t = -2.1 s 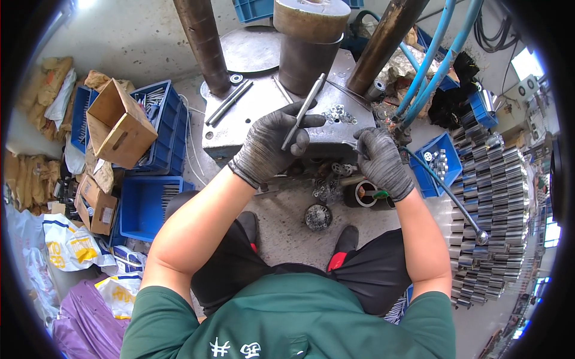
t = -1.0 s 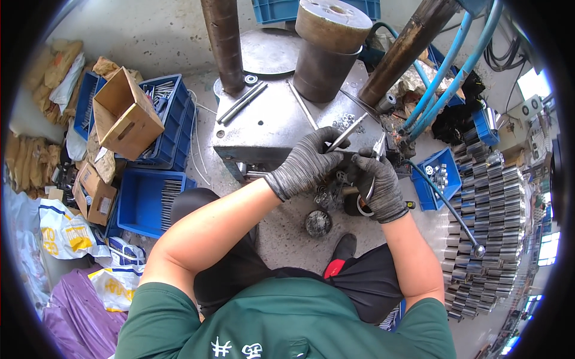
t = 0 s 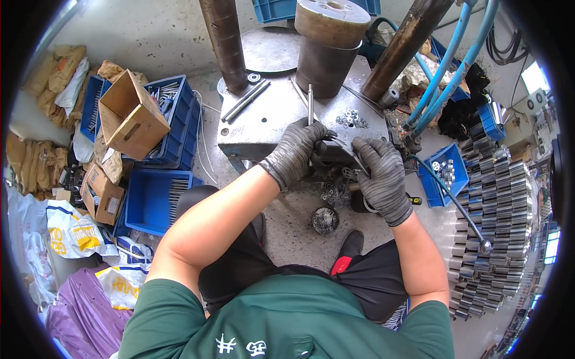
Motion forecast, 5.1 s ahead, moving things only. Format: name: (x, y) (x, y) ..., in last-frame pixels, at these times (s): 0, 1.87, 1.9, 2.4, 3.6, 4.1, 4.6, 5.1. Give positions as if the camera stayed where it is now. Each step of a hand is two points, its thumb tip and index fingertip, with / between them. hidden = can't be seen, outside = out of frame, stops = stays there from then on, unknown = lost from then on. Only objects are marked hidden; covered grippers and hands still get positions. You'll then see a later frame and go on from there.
steel rod: (311, 112) (346, 153) (346, 154) (335, 152) (249, 105) stops
steel rod: (301, 96) (301, 96) (301, 96) (301, 96) (301, 96) (294, 99) (274, 93) (278, 90)
metal pliers: (351, 153) (367, 169) (367, 169) (363, 167) (376, 142) (366, 124) (390, 110) (377, 115)
left hand: (326, 128)/(324, 130) (341, 151)/(345, 154) (341, 152)/(345, 155) (334, 145)/(347, 152) (298, 116)/(305, 102) (295, 113)/(286, 95) (284, 89)/(288, 85) (307, 98)/(311, 99)
right hand: (365, 167)/(358, 141) (372, 181)/(365, 160) (372, 182)/(365, 160) (362, 182)/(355, 157) (380, 149)/(378, 132) (365, 124)/(369, 115) (375, 119)/(380, 115) (370, 123)/(375, 116)

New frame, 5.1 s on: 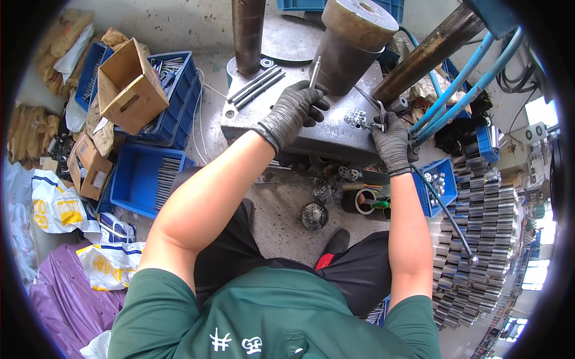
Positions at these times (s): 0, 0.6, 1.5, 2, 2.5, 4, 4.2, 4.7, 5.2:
steel rod: (314, 79) (329, 93) (336, 104) (342, 115) (350, 121) (342, 112) (343, 113) (360, 129) (376, 147)
metal pliers: (383, 119) (394, 115) (399, 114) (385, 128) (384, 136) (364, 156) (365, 157) (393, 152) (376, 163)
left hand: (321, 93)/(323, 93) (334, 108)/(336, 107) (342, 121)/(343, 117) (360, 131)/(357, 129) (361, 139)/(357, 138) (340, 128)/(335, 127) (341, 129)/(334, 129) (338, 133)/(339, 131) (348, 144)/(352, 135)
right hand: (375, 127)/(380, 120) (379, 123)/(384, 116) (382, 124)/(385, 112) (361, 136)/(369, 120) (359, 140)/(368, 130) (367, 171)/(371, 141) (372, 166)/(371, 140) (388, 156)/(391, 136) (375, 174)/(371, 153)

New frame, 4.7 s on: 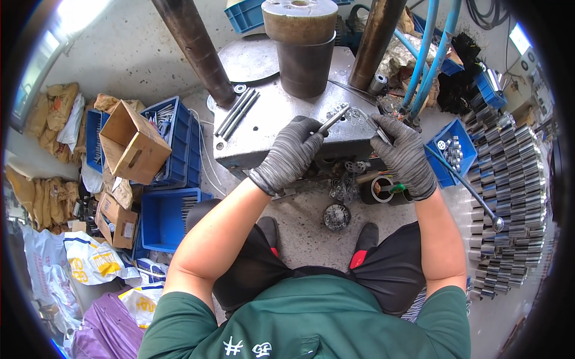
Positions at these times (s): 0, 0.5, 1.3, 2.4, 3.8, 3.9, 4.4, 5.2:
steel rod: (327, 125) (342, 137) (328, 121) (301, 119) (324, 121) (322, 120) (296, 116) (313, 113)
metal pliers: (381, 134) (367, 151) (353, 154) (369, 136) (360, 135) (360, 136) (355, 136) (368, 139)
left hand: (320, 134)/(323, 131) (328, 142)/(334, 131) (309, 133)/(329, 120) (310, 129)/(313, 116) (342, 135)/(338, 135) (337, 132)/(336, 134) (312, 122)/(315, 125) (316, 123)/(321, 119)
right hand: (377, 140)/(374, 118) (368, 163)/(360, 142) (354, 168)/(347, 147) (365, 136)/(365, 130) (346, 140)/(347, 125) (351, 141)/(347, 128) (369, 155)/(357, 123) (368, 143)/(361, 122)

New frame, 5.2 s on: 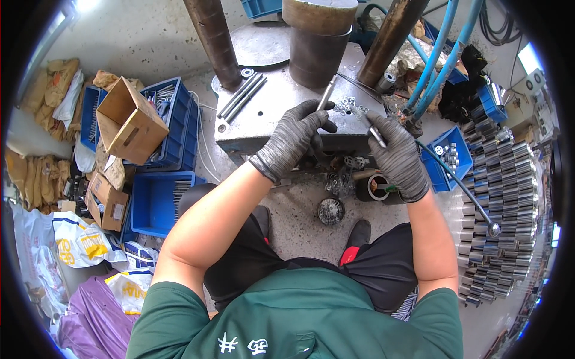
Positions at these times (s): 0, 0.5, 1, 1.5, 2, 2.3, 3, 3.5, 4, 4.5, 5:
steel rod: (246, 100) (246, 100) (246, 100) (246, 100) (246, 100) (256, 89) (302, 121) (291, 73) (177, 138) hidden hidden
steel rod: (323, 102) (333, 122) (340, 136) (318, 102) (264, 96) (258, 94) (305, 122) (295, 72) (181, 136) hidden hidden
steel rod: (237, 94) (237, 94) (237, 94) (237, 94) (237, 94) (254, 82) (307, 125) (276, 80) (159, 150) hidden hidden
steel rod: (242, 96) (242, 96) (242, 96) (242, 96) (242, 96) (257, 85) (307, 124) (282, 77) (165, 146) hidden hidden
metal pliers: (376, 134) (386, 139) (366, 152) (372, 125) (366, 108) (369, 107) (373, 113) stops
left hand: (325, 113)/(329, 110) (322, 127)/(331, 114) (334, 135)/(340, 133) (316, 117)/(322, 113) (253, 106)/(265, 89) (247, 104)/(248, 86) (308, 125)/(311, 111) (298, 83)/(295, 74) (195, 145)/(194, 140) (188, 219)/(188, 219) (191, 225)/(194, 225)
right hand: (375, 139)/(369, 117) (383, 150)/(376, 127) (369, 166)/(359, 141) (368, 146)/(368, 120) (366, 119)/(374, 100) (367, 108)/(372, 97) (405, 137)/(401, 131) (419, 157)/(410, 146) (418, 198)/(414, 195) (423, 183)/(420, 186) (424, 180)/(422, 182)

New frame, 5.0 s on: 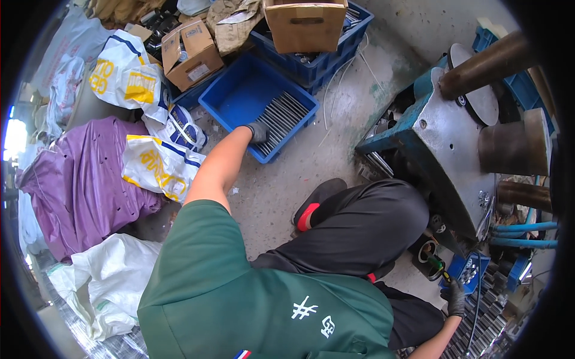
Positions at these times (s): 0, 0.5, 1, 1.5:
left hand: (259, 139)/(260, 140) (252, 129)/(246, 125) (245, 122)/(241, 120) (253, 113)/(249, 113)
right hand: (453, 277)/(449, 276) (451, 278)/(447, 276) (448, 283)/(444, 280) (438, 309)/(439, 304)

